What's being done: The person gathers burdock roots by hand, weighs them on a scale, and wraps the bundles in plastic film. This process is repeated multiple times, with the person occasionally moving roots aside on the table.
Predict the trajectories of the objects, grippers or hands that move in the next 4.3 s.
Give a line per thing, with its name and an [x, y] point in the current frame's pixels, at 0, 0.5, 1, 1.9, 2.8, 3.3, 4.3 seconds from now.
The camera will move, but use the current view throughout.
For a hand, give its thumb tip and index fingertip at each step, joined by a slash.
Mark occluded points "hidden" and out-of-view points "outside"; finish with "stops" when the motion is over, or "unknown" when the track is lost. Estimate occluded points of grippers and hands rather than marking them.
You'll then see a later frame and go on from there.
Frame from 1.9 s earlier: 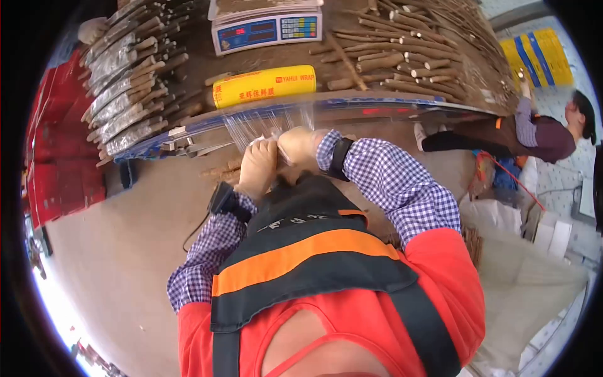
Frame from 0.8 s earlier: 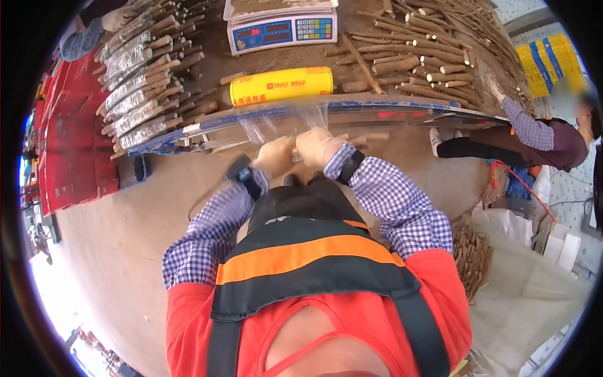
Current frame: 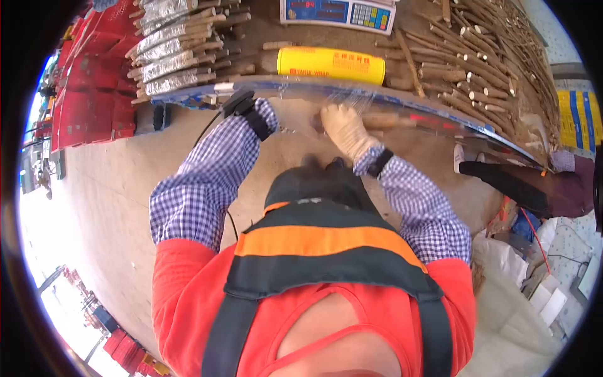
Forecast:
film-wrapped burdock bundle: [330, 122] [333, 148] [305, 30] hidden hidden hidden hidden
long thick burdock root: hidden hidden hidden hidden [503, 59] outside outside
pair of short burdock roots: hidden hidden hidden hidden [513, 97] outside outside
left hand: [315, 133]/[322, 118] [327, 108]/[345, 96] [287, 38]/[314, 10] outside [484, 62]/[477, 66] outside outside
right hand: [330, 120]/[329, 113] [348, 164]/[346, 151] [385, 40]/[382, 19] [486, 88]/[493, 89] [506, 93]/[503, 92] outside outside

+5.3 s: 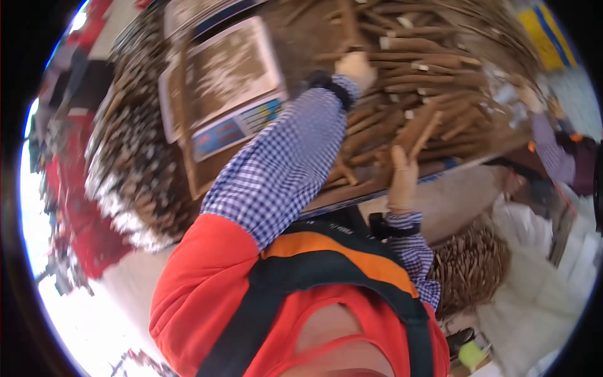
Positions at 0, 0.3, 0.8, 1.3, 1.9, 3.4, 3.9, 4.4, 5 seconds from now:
long thick burdock root: [183, 113] [183, 113] [183, 113] [183, 113] [183, 113] [177, 125] [165, 130] [168, 129] [168, 148]
pair of short burdock roots: [413, 139] [417, 143] [412, 129] [391, 121] hidden hidden hidden hidden hidden
long slender burdock root: hidden hidden [227, 39] [197, 106] [197, 106] [198, 115] [190, 114] [190, 114] [201, 135]
short thin burdock root: hidden hidden hidden hidden hidden [296, 125] [219, 81] [212, 83] hidden
left hand: [374, 66]/[364, 59] [382, 77]/[368, 56] [238, 64]/[232, 62] [169, 109]/[156, 100] [161, 122]/[160, 114] [203, 82]/[175, 69] [163, 91]/[172, 83] [157, 86]/[168, 81] [168, 112]/[182, 108]
right hand: [396, 148]/[394, 142] [397, 155]/[397, 150] [395, 142]/[397, 137] [382, 137]/[399, 133] [412, 87]/[405, 74] [286, 129]/[296, 104] [217, 90]/[236, 86] [193, 86]/[216, 76] [195, 150]/[191, 117]

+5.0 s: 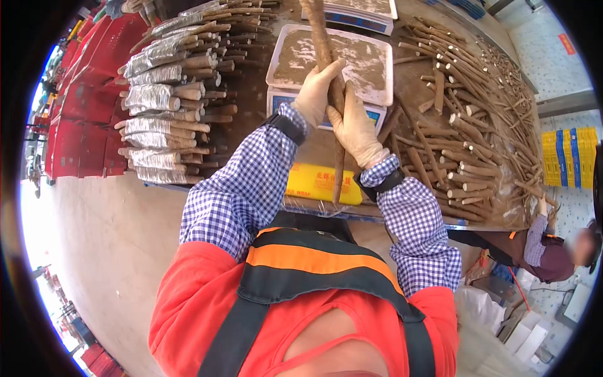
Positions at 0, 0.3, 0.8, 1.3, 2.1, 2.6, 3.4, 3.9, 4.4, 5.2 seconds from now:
yellow plastic film roll: [316, 183] [316, 183] [316, 183] [316, 183] [316, 183] [302, 199] [314, 177] stops
long thick burdock root: [332, 85] [352, 129] [364, 200] [359, 202] [387, 214] [370, 176] [357, 202] [302, 220] [310, 247] [300, 243]
long slender burdock root: [339, 99] [365, 155] [380, 193] [368, 196] [401, 205] [369, 190] hidden hidden [350, 252] [322, 259]
left hand: [341, 61]/[343, 68] [372, 136]/[367, 128] [355, 204]/[361, 182] [345, 204]/[355, 186] [284, 179]/[272, 185] [276, 240]/[282, 247] [335, 213]/[336, 208] [294, 243]/[297, 228] [302, 261]/[303, 250] [288, 262]/[290, 249]
right hand: [329, 106]/[346, 81] [352, 165]/[358, 140] [374, 237]/[356, 229] [358, 245]/[351, 233] [380, 234]/[365, 207] [346, 210]/[346, 188] [350, 231]/[348, 210] [315, 239]/[314, 237] [308, 259]/[311, 253] [307, 264]/[308, 254]

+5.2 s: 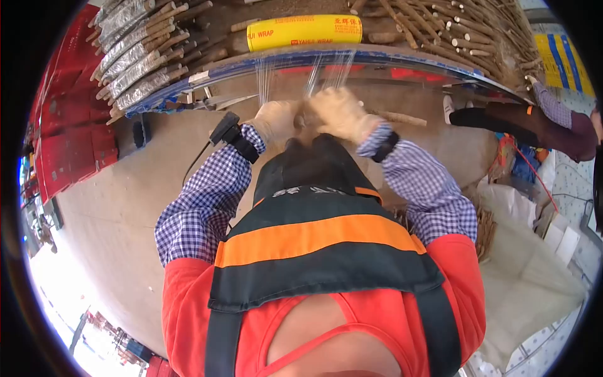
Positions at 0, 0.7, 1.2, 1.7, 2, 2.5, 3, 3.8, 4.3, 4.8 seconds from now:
long thick burdock root: [309, 118] [310, 143] [310, 120] outside [385, 4] [374, 18] stops
long slender burdock root: [340, 115] [313, 128] [316, 111] outside outside hidden hidden hidden hidden hidden
handful of broken burdock pieces: hidden hidden hidden hidden hidden hidden hidden hidden [385, 100] [405, 126]
left hand: [298, 127]/[298, 110] [285, 126]/[286, 111] [292, 114]/[299, 97] outside [350, 2]/outside [260, 95]/[258, 94] [377, 27]/[379, 16] [367, 28]/[359, 16] [366, 28]/[359, 17] [355, 17]/[347, 7]
right hand: [322, 116]/[320, 103] [345, 144]/[344, 128] [352, 137]/[359, 110] outside [430, 2]/outside [436, 27]/[446, 17] [404, 139]/[403, 138] [393, 132]/[399, 135] [384, 101]/[386, 104] [407, 124]/[403, 122]

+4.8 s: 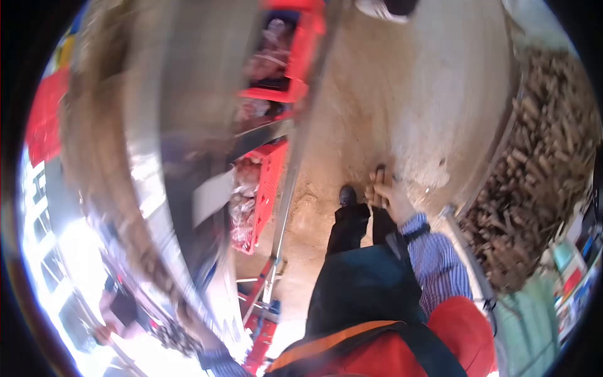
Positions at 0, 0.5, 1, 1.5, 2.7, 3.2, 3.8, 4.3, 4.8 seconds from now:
long thick burdock root: [179, 257] [179, 257] [179, 257] [179, 257] [179, 257] [179, 257] [179, 257] [192, 266] [121, 289]
handful of broken burdock pieces: [378, 186] outside outside [148, 357] outside [110, 359] hidden hidden hidden
medium burdock root piece: hidden [179, 345] outside [170, 367] outside outside [113, 363] [167, 326] [187, 347]
left hand: [188, 302]/[178, 295] [180, 343]/[165, 338] outside [174, 376]/[168, 364] outside/[163, 371] [113, 376]/[124, 376] [93, 355]/[84, 345] [140, 333]/[143, 335] [174, 354]/[171, 352]
right hand: [376, 185]/[370, 178] outside/[217, 361] outside [134, 356]/[140, 348] outside/[138, 373] [93, 351]/[106, 351] [124, 364]/[113, 340] [157, 287]/[147, 277] [105, 307]/[98, 302]

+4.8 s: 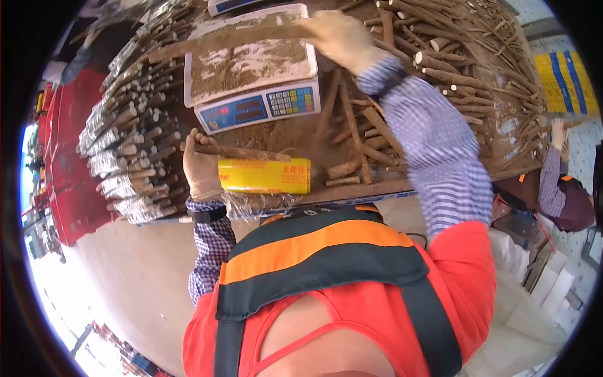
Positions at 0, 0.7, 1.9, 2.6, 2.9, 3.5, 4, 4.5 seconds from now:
yellow plastic film roll: [262, 175] [262, 175] [262, 175] [262, 175] [262, 175] [254, 194] [244, 197] [244, 197]
long thick burdock root: [250, 36] [269, 46] [269, 46] [269, 46] [254, 45] [250, 56] [281, 223] [287, 218]
medium burdock root piece: [237, 153] [297, 150] [267, 125] [231, 65] [223, 69] hidden hidden hidden
left hand: [189, 135]/[195, 131] [270, 132]/[271, 130] [239, 118]/[252, 113] [192, 187]/[187, 181] [242, 203]/[228, 199] [251, 252]/[262, 258] [267, 258]/[267, 247] [259, 248]/[259, 241]
right hand: [311, 42]/[306, 27] [377, 95]/[381, 84] [303, 134]/[297, 114] [283, 63]/[291, 15] [260, 70]/[254, 27] [247, 104]/[242, 66] [272, 246]/[263, 233] [272, 269]/[262, 253]

